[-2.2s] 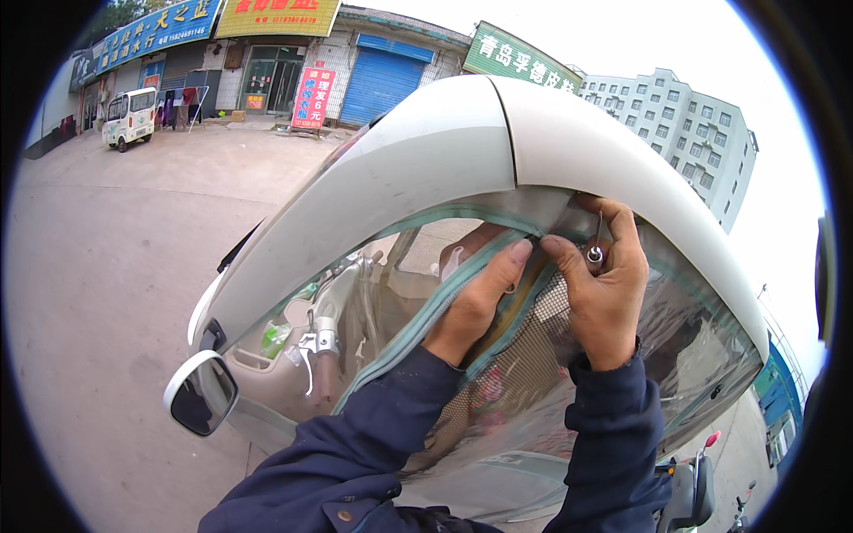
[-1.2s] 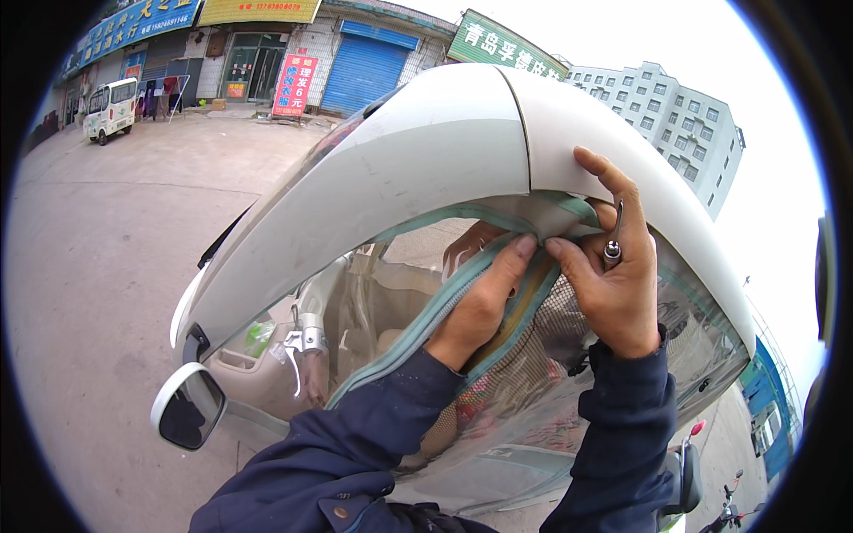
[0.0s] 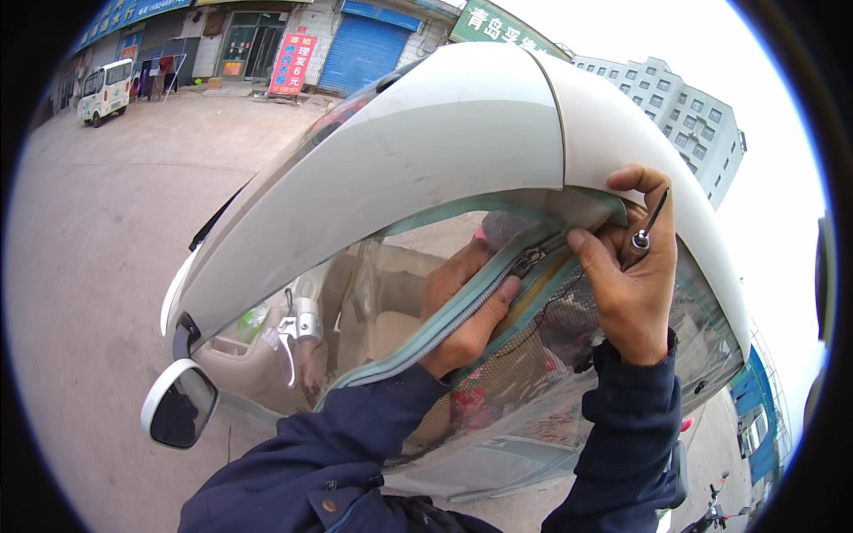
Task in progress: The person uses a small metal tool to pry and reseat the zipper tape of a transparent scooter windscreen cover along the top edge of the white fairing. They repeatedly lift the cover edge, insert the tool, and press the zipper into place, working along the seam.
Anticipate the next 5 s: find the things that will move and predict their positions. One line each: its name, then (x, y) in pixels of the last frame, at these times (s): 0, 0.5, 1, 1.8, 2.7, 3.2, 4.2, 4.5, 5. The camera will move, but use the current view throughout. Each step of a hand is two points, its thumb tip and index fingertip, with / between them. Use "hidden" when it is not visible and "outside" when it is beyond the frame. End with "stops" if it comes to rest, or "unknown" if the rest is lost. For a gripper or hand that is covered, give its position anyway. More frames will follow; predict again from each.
small metal awl tool: (641, 239) (636, 250) (661, 345) (592, 302) (591, 295) (602, 291) hidden hidden (602, 270)
transparent scooter cover with teal zipper: (526, 341) (530, 347) (528, 344) (527, 346) (525, 354) (527, 353) (512, 366) (506, 374) (534, 336)
left hand: (511, 283)/(511, 264) (553, 241)/(550, 210) (554, 235)/(553, 224) (549, 237)/(551, 233) (560, 246)/(562, 226) (559, 247)/(561, 230) (518, 209)/(511, 185) (521, 227)/(516, 196) (537, 221)/(540, 193)
right hand: (580, 232)/(612, 182) (585, 239)/(614, 188) (631, 282)/(667, 257) (593, 328)/(591, 262) (595, 316)/(589, 259) (608, 305)/(596, 255) (576, 295)/(577, 278) (573, 271)/(568, 264) (580, 253)/(574, 242)

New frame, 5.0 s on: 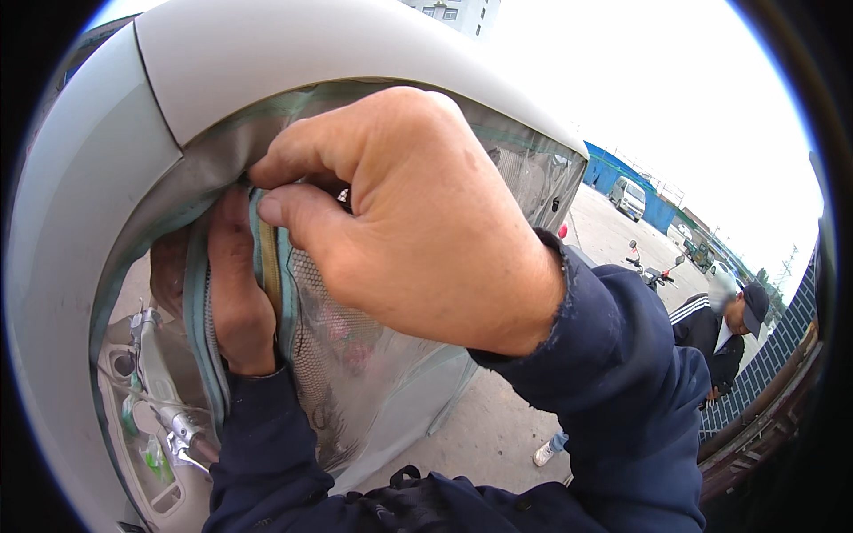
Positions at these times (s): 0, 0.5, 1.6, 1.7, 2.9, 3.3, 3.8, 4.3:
small metal awl tool: (343, 197) (323, 196) (373, 174) (374, 172) (362, 167) (326, 171) (318, 163) (324, 183)
transparent scooter cover with teal zipper: (320, 326) (302, 333) (321, 341) (319, 343) (318, 348) (308, 349) (307, 349) (309, 342)
left hand: (235, 198)/(227, 160) (249, 256)/(249, 218) (267, 285)/(264, 271) (262, 278)/(254, 261) (321, 200)/(320, 159) (301, 190)/(285, 147) (282, 182)/(293, 157) (284, 188)/(291, 161)
right hand: (296, 202)/(286, 190) (339, 197)/(315, 181) (371, 184)/(356, 155) (370, 182)/(356, 152) (360, 171)/(347, 144) (327, 188)/(320, 155) (327, 160)/(321, 150) (289, 182)/(371, 185)

